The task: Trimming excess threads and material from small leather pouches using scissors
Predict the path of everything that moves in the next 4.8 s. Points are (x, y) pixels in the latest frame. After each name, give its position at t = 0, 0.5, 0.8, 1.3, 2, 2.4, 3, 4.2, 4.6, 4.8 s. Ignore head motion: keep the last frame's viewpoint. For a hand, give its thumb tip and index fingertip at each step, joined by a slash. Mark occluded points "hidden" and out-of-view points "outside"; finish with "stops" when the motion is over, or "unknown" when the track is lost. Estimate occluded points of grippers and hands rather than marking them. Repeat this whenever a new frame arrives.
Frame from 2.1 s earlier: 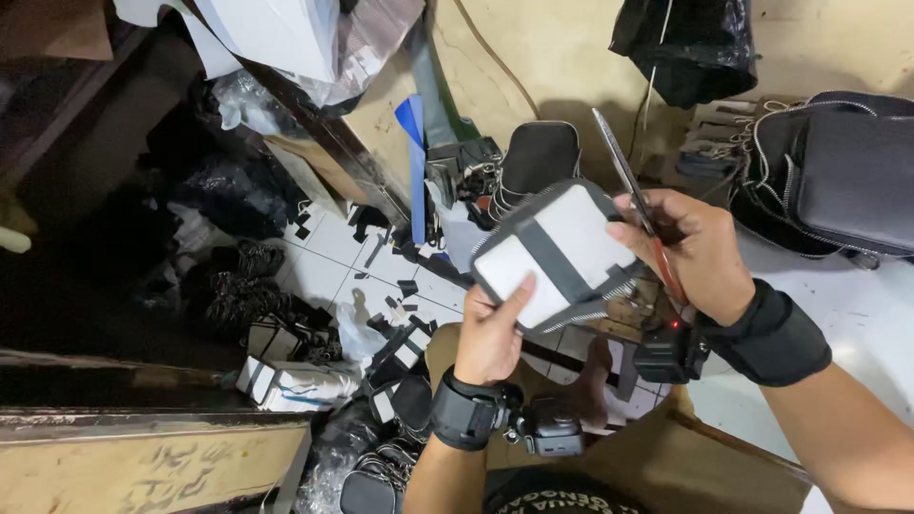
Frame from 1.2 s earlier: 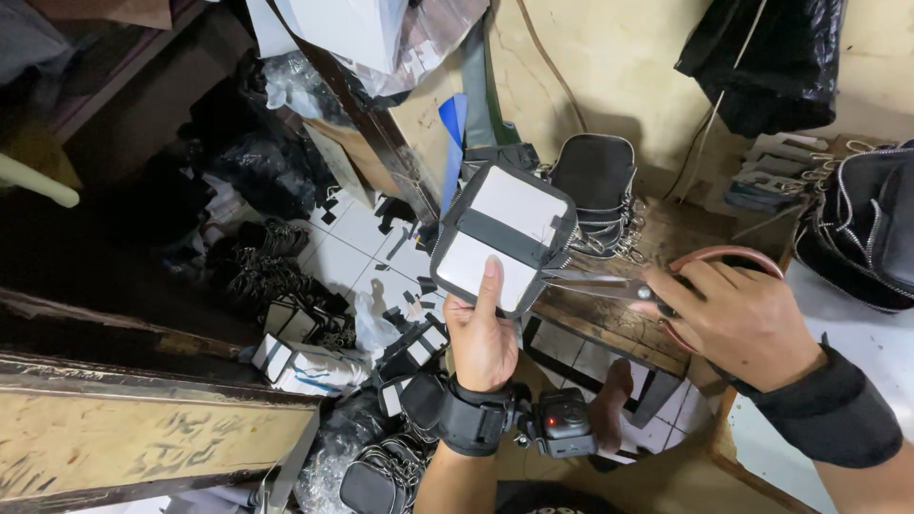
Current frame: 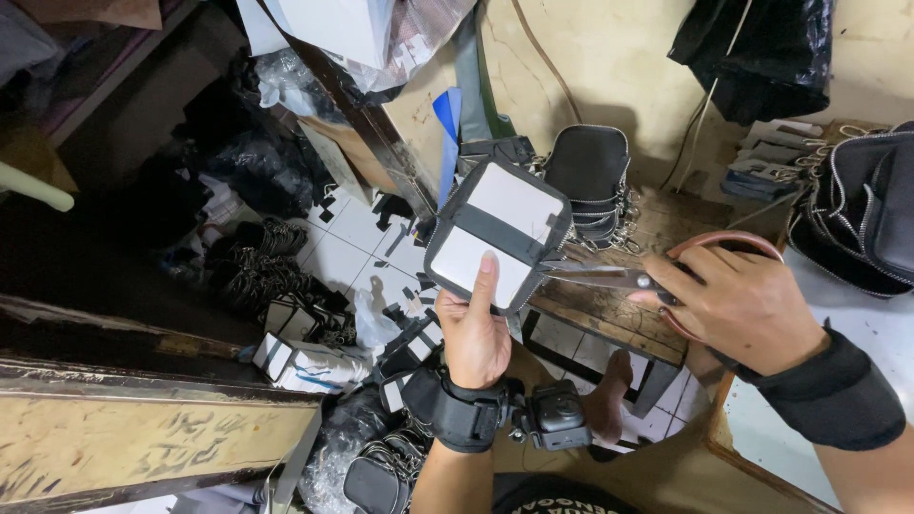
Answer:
large red-handled scissors: (643, 281) (641, 286) (639, 288) (640, 288) (639, 288) (655, 270) (648, 267) (670, 249) (653, 263) (647, 265)
black zippered pouch panel with white lining: (498, 236) (511, 242) (513, 242) (524, 246) (527, 248) (515, 241) (492, 239) (507, 239) (507, 238) (523, 240)
left hand: (484, 267)/(487, 248) (493, 267)/(499, 252) (495, 268)/(499, 251) (504, 266)/(508, 252) (504, 264)/(507, 252) (494, 265)/(498, 248) (479, 277)/(478, 252) (503, 279)/(497, 266) (495, 279)/(490, 258) (504, 276)/(508, 256)
right hand: (649, 292)/(652, 253) (643, 299)/(646, 255) (642, 298)/(647, 256) (651, 295)/(646, 255) (639, 310)/(644, 264) (650, 292)/(665, 255) (677, 278)/(658, 231) (652, 261)/(683, 238) (644, 275)/(663, 247) (635, 281)/(651, 252)

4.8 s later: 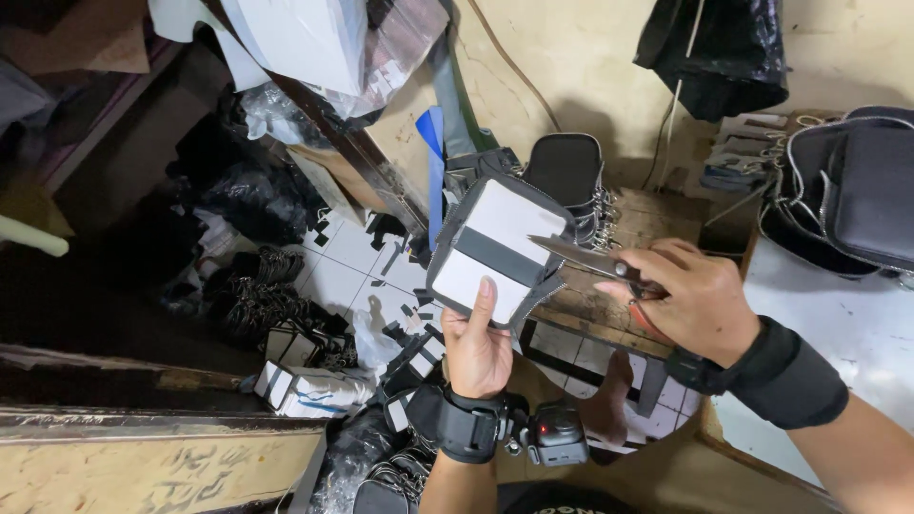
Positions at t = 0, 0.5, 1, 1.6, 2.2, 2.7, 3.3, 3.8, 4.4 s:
large red-handled scissors: (620, 268) (627, 260) (629, 255) (627, 258) (636, 260) (622, 268) (613, 272) (611, 273) (619, 278)
black zippered pouch panel with white lining: (498, 253) (528, 262) (545, 283) (546, 287) (543, 281) stops
left hand: (483, 289)/(486, 269) (496, 286)/(507, 272) (509, 298)/(513, 281) (509, 301)/(513, 283) (512, 294)/(516, 280) (521, 295)/(523, 281) (521, 299)/(524, 283) (522, 297)/(525, 280) (525, 293)/(529, 280)
right hand: (611, 284)/(622, 255) (638, 275)/(634, 245) (649, 264)/(643, 231) (649, 270)/(639, 239) (656, 265)/(649, 241) (645, 282)/(632, 251) (629, 282)/(621, 251) (629, 286)/(619, 262) (620, 281)/(628, 261)

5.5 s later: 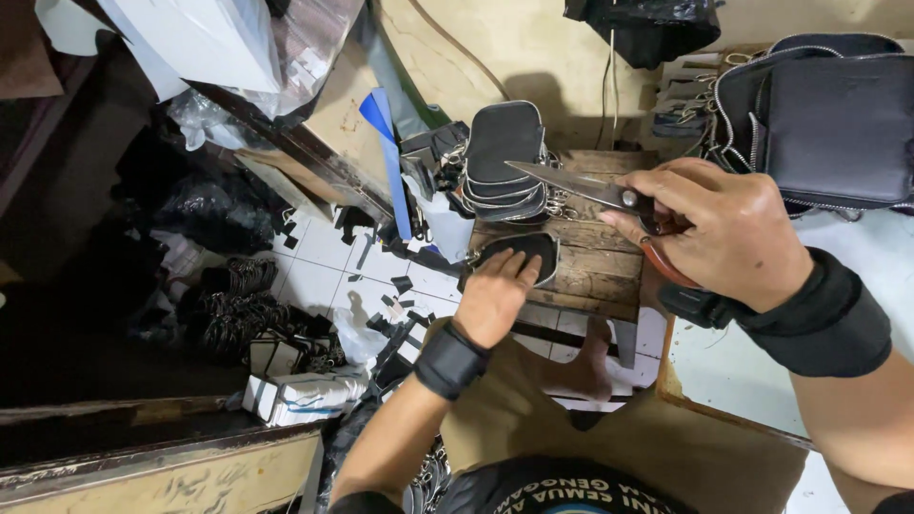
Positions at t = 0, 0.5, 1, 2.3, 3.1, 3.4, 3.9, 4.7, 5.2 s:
large red-handled scissors: (628, 198) (661, 176) outside outside (647, 207) (625, 234) (597, 254) (589, 261) (596, 252)
black zippered pouch panel with white lining: (828, 128) (828, 128) (828, 128) (782, 66) (570, 289) (526, 297) (513, 296) stops
left hand: (521, 283)/(533, 254) (504, 309)/(518, 268) (664, 212)/(699, 175) (678, 85)/(711, 46) (499, 297)/(508, 275) (460, 295)/(470, 282) (445, 303)/(456, 287) stops
right hand: (617, 215)/(629, 182) (643, 199)/(668, 161) (849, 90)/outside (855, 95)/outside (623, 241)/(631, 221) (605, 265)/(629, 219) (625, 259)/(608, 221) (621, 266)/(600, 226) (617, 254)/(608, 230)

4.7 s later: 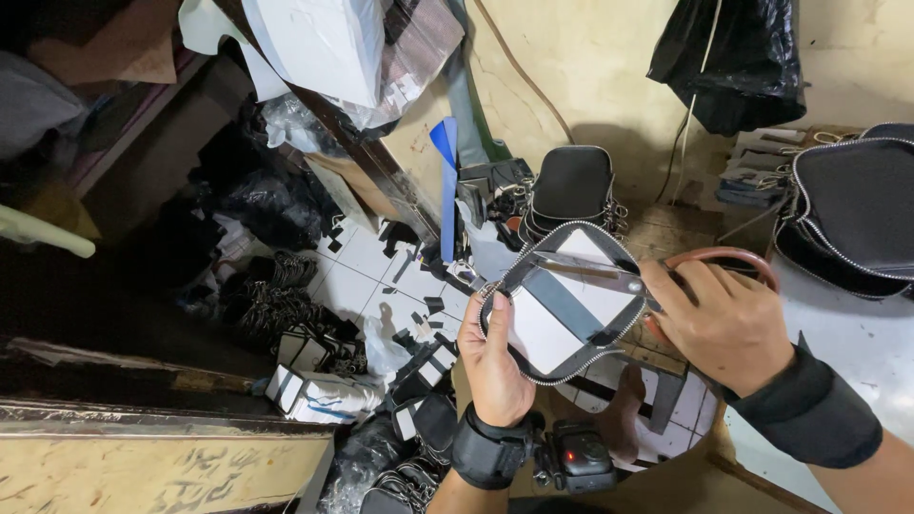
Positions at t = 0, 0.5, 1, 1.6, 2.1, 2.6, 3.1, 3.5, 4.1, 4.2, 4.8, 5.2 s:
large red-handled scissors: (636, 286) (643, 278) (625, 299) (632, 285) (635, 289) (636, 289) (626, 293) (625, 295) (691, 238) (705, 233) (636, 294) (630, 294)
black zippered pouch panel with white lining: (564, 303) (562, 304) (559, 299) (567, 306) (563, 304) (564, 305) (566, 306) (566, 305) (588, 277) (592, 261) (479, 242) (475, 244)
left hand: (499, 302)/(508, 288) (498, 299)/(510, 285) (491, 293)/(506, 281) (497, 296)/(518, 285) (496, 292)/(517, 287) (495, 292)/(516, 295) (500, 293)/(520, 292) (497, 294)/(516, 290) (522, 282)/(531, 260) (553, 300)/(554, 276) (501, 289)/(508, 277) (499, 289)/(504, 275)
right hand: (665, 296)/(653, 254) (663, 285)/(659, 259) (645, 305)/(633, 274) (655, 298)/(643, 263) (660, 298)/(647, 263) (669, 296)/(649, 257) (657, 295)/(643, 264) (655, 290)/(641, 267) (654, 266)/(661, 251) (663, 257)/(669, 239) (635, 311)/(654, 284) (631, 300)/(647, 271)

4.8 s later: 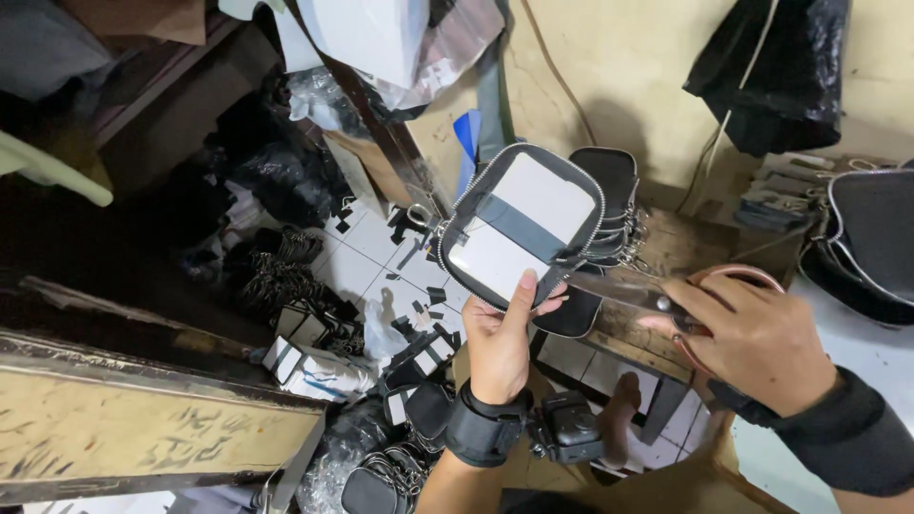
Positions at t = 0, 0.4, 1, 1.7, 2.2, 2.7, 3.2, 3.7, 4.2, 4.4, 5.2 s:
large red-handled scissors: (663, 303) (658, 301) (656, 302) (657, 304) (649, 308) (687, 298) (676, 294) (672, 299) (734, 269) (738, 265) (742, 261)
black zippered pouch panel with white lining: (520, 228) (517, 229) (522, 228) (515, 232) (522, 232) (524, 233) (521, 237) (525, 240) (525, 216) (560, 272) (570, 293)
left hand: (529, 280)/(536, 269) (528, 280)/(533, 267) (531, 280)/(537, 268) (527, 285)/(533, 273) (531, 288)/(535, 276) (529, 288)/(534, 272) (524, 296)/(531, 299) (526, 300)/(528, 293) (493, 268)/(495, 254) (488, 289)/(521, 256) (545, 330)/(565, 298)
right hand: (660, 320)/(683, 295) (657, 308)/(678, 281) (657, 312)/(672, 282) (664, 315)/(678, 290) (647, 316)/(662, 285) (671, 312)/(715, 312) (697, 300)/(700, 264) (686, 302)/(693, 274) (706, 282)/(743, 252) (705, 279)/(744, 248) (716, 272)/(754, 251)

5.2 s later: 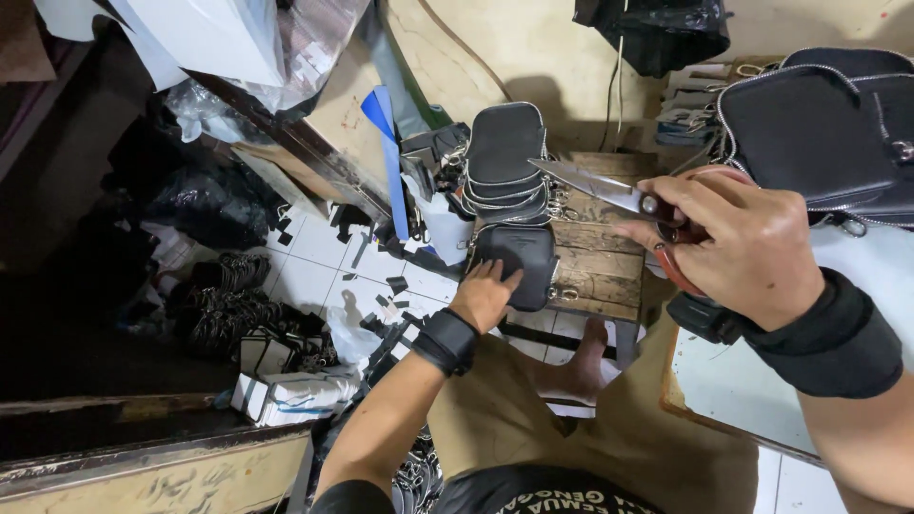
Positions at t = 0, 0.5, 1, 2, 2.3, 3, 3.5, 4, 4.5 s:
large red-handled scissors: (648, 204) (832, 127) outside (689, 185) (673, 208) (599, 277) stops
black zippered pouch panel with white lining: (514, 266) (521, 244) (521, 244) hidden hidden hidden hidden hidden hidden
black zippered pouch panel with white lining: (803, 136) (803, 136) (798, 117) (628, 282) (581, 310) (515, 306) (518, 307) (515, 312) (514, 314)
left hand: (505, 306)/(516, 269) (614, 253)/(626, 199) (740, 205)/(763, 177) (524, 281)/(535, 254) (510, 286)/(519, 267) (473, 301)/(477, 286) stops
right hand: (628, 222)/(657, 192) (774, 155)/(836, 115) (893, 115)/outside (661, 217)/(656, 203) (641, 240)/(669, 192) (594, 298)/(609, 254) (596, 289)/(610, 251) stops

